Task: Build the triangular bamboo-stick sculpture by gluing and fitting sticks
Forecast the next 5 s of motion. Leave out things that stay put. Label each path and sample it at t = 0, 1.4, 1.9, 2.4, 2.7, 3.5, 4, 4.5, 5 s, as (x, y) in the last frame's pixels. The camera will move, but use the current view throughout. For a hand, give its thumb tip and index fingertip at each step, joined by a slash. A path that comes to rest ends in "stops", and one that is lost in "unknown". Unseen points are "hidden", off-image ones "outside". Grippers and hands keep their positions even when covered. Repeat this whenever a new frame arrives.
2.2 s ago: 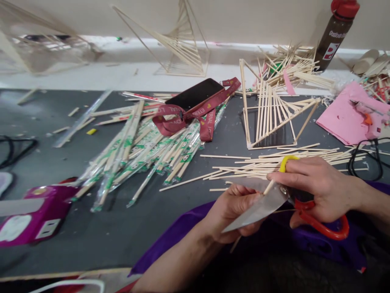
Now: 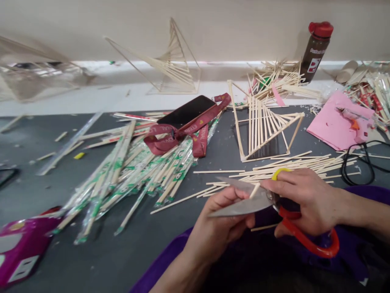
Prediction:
scissors with red and yellow handles: (273, 200) (276, 195) (277, 196) (283, 203) (280, 195) (275, 196) (276, 200) (277, 207) (278, 214)
bamboo stick: (252, 195) (254, 190) (246, 213) (248, 234) (253, 189) (252, 190) (255, 196) (256, 204) (258, 216)
left hand: (254, 201)/(250, 204) (259, 193)/(251, 200) (258, 205)/(250, 207) (256, 212)/(248, 235) (257, 197)/(251, 203) (255, 194)/(250, 206) (254, 205)/(251, 213) (256, 215)/(252, 224) (253, 223)/(262, 233)
right hand: (275, 241)/(261, 187) (275, 229)/(263, 183) (279, 232)/(263, 185) (285, 237)/(265, 194) (277, 229)/(264, 184) (276, 230)/(262, 185) (276, 241)/(259, 188) (277, 250)/(260, 196) (281, 254)/(259, 202)

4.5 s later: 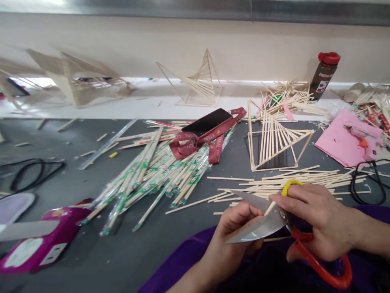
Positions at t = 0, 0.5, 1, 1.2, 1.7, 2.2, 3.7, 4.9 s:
scissors with red and yellow handles: (286, 218) (287, 225) (286, 205) (285, 204) (285, 214) (293, 222) (290, 209) (292, 205)
bamboo stick: (267, 212) (269, 224) (268, 196) (267, 195) (266, 207) (262, 244) (259, 231) (262, 242)
left hand: (268, 222)/(262, 232) (265, 228)/(272, 243) (269, 203)/(265, 210) (270, 202)/(263, 211) (270, 216)/(263, 222) (268, 228)/(269, 243) (270, 220)/(265, 230) (271, 212)/(253, 243)
right hand: (285, 263)/(271, 205) (289, 267)/(270, 210) (283, 242)/(274, 192) (283, 243)/(273, 193) (289, 258)/(273, 201) (299, 261)/(274, 211) (293, 248)/(274, 201) (294, 241)/(275, 205)

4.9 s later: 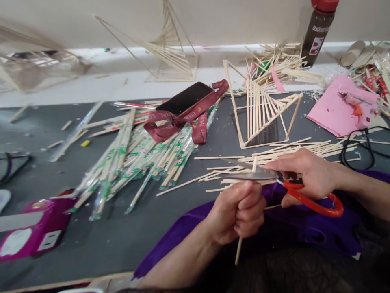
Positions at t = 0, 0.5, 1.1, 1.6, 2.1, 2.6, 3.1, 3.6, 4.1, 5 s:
scissors with red and yellow handles: (280, 177) (278, 178) (282, 185) (281, 179) (284, 187) (281, 179) (286, 181) (280, 177) (284, 179) (281, 175)
bamboo stick: (246, 212) (252, 172) (245, 225) (254, 171) (245, 230) (254, 169) (245, 214) (252, 175) (244, 215) (250, 183)
left hand: (254, 184)/(239, 213) (254, 182)/(242, 213) (251, 203)/(233, 227) (257, 180)/(243, 213) (249, 201)/(233, 225) (256, 176)/(247, 207) (254, 197)/(234, 220) (259, 175)/(258, 197) (253, 187)/(235, 213) (261, 177)/(250, 193)
right hand: (281, 208)/(263, 178) (277, 211)/(264, 174) (286, 213)/(264, 183) (277, 208)/(267, 176) (289, 218)/(265, 188) (279, 200)/(274, 176) (287, 207)/(273, 186) (279, 201)/(285, 186) (285, 206)/(276, 185) (280, 209)/(266, 170)

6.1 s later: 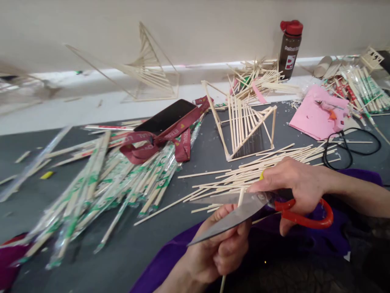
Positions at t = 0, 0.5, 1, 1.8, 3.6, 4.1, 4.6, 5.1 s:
scissors with red and yellow handles: (267, 200) (276, 207) (307, 123) (308, 141) (311, 136) stops
bamboo stick: (235, 232) (232, 210) (231, 192) hidden hidden hidden (233, 187) (244, 189)
right hand: (277, 237)/(251, 203) (287, 237)/(262, 193) (302, 134)/(307, 114) (302, 148)/(314, 139) (294, 108)/(288, 108) (282, 106)/(278, 106) (299, 103)/(297, 105) (257, 187)/(255, 183)

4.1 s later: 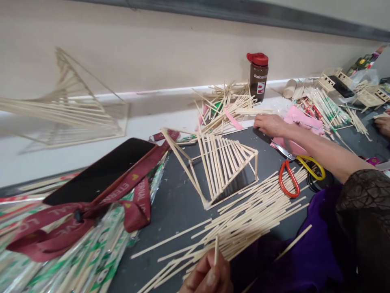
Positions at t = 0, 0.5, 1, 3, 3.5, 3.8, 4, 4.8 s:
bamboo stick: hidden (221, 255) (236, 258) hidden hidden (205, 264) (205, 272) (214, 183)
right hand: (261, 129)/(256, 129) (276, 125)/(275, 126) (252, 255)/(248, 241) (270, 223)/(274, 226) (289, 115)/(282, 115) (240, 252)/(230, 250) (209, 284)/(209, 288) (197, 115)/(205, 121)

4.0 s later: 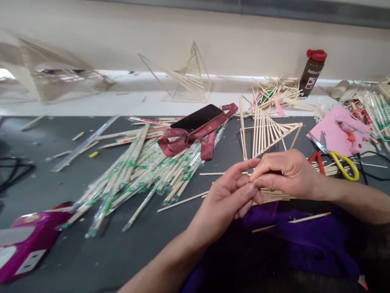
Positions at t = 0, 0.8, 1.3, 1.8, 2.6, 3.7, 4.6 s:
bamboo stick: (250, 180) (275, 120) (251, 129) (252, 134) stops
left hand: (259, 183)/(261, 166) (258, 170)/(257, 181) (249, 159)/(254, 165) (250, 161)/(252, 170) (249, 161)/(250, 169) (250, 161)/(251, 170) (250, 162)/(250, 172)
right hand: (255, 181)/(253, 187) (289, 65)/(290, 71) (254, 96)/(255, 102) unknown

